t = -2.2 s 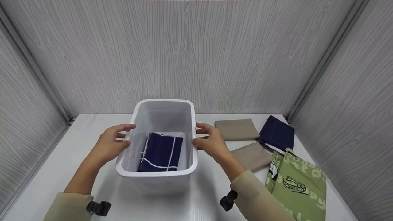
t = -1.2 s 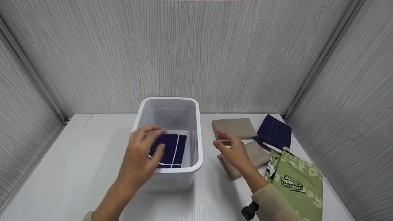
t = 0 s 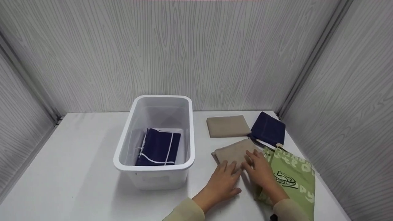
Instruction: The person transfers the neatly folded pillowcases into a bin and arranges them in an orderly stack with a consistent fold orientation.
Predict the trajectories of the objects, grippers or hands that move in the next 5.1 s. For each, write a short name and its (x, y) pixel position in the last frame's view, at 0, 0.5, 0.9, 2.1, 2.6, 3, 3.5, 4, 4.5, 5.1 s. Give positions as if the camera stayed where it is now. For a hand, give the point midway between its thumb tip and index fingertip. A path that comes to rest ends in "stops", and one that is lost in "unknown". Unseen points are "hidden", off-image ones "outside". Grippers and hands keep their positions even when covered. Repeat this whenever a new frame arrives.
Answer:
folded beige pillowcase: (236, 155) (236, 155) (236, 155) (229, 161) (229, 162) (230, 162) (228, 163) (227, 164) stops
left hand: (238, 176) (235, 175) (233, 175) (233, 192) (228, 178) (223, 175) (223, 179) (225, 187) (224, 177) (223, 182)

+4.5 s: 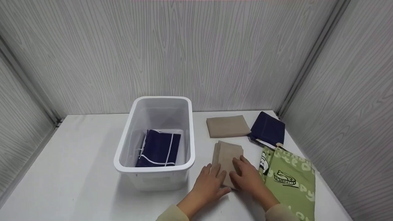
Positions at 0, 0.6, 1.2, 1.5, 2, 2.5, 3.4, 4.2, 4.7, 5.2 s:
left hand: (224, 177) (224, 182) (225, 186) (222, 171) (203, 159) (201, 159) (204, 157) (204, 157) (207, 157) (208, 154)
right hand: (230, 161) (227, 162) (223, 161) (229, 160) (239, 160) (239, 161) (238, 160) (233, 159) stops

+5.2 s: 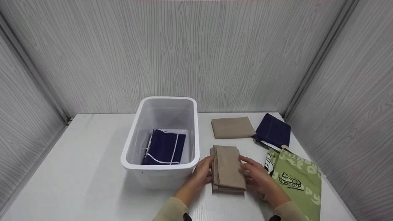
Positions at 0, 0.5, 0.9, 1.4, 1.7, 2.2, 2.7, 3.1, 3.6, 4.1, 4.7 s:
folded beige pillowcase: (227, 168) (228, 167) (228, 167) (227, 168) (227, 168) (228, 167) (230, 164) (231, 162) (232, 160) (234, 159) (236, 157)
left hand: (212, 154) (215, 154) (215, 154) (217, 158) (217, 159) (217, 157) (218, 154) (220, 152) (221, 151) (222, 149) (224, 148)
right hand: (236, 158) (236, 157) (235, 157) (235, 160) (235, 161) (236, 159) (237, 156) (239, 155) (240, 153) (241, 151) (244, 150)

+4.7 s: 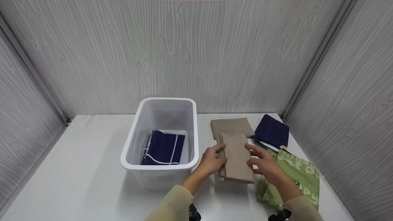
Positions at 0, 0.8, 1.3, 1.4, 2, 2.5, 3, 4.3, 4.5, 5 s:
folded beige pillowcase: (235, 158) (239, 155) (239, 154) (239, 154) (239, 151) (240, 149) (239, 145) (225, 139) (221, 139) (213, 137)
left hand: (223, 148) (226, 147) (227, 146) (227, 146) (228, 142) (227, 139) (227, 136) (214, 130) (210, 130) (202, 129)
right hand: (243, 150) (246, 148) (247, 147) (248, 147) (248, 144) (248, 142) (247, 139) (235, 132) (231, 131) (224, 130)

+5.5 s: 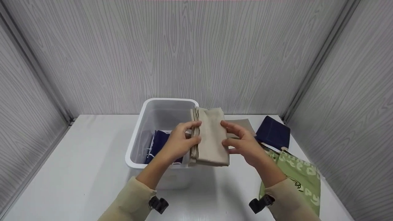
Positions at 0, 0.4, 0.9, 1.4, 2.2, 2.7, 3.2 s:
folded beige pillowcase: (209, 138) (203, 136) (196, 136) (190, 137) (184, 135) (181, 134) (179, 134)
left hand: (198, 128) (192, 126) (185, 125) (180, 126) (173, 125) (171, 124) (169, 124)
right hand: (218, 129) (212, 128) (205, 128) (200, 128) (194, 128) (191, 128) (188, 127)

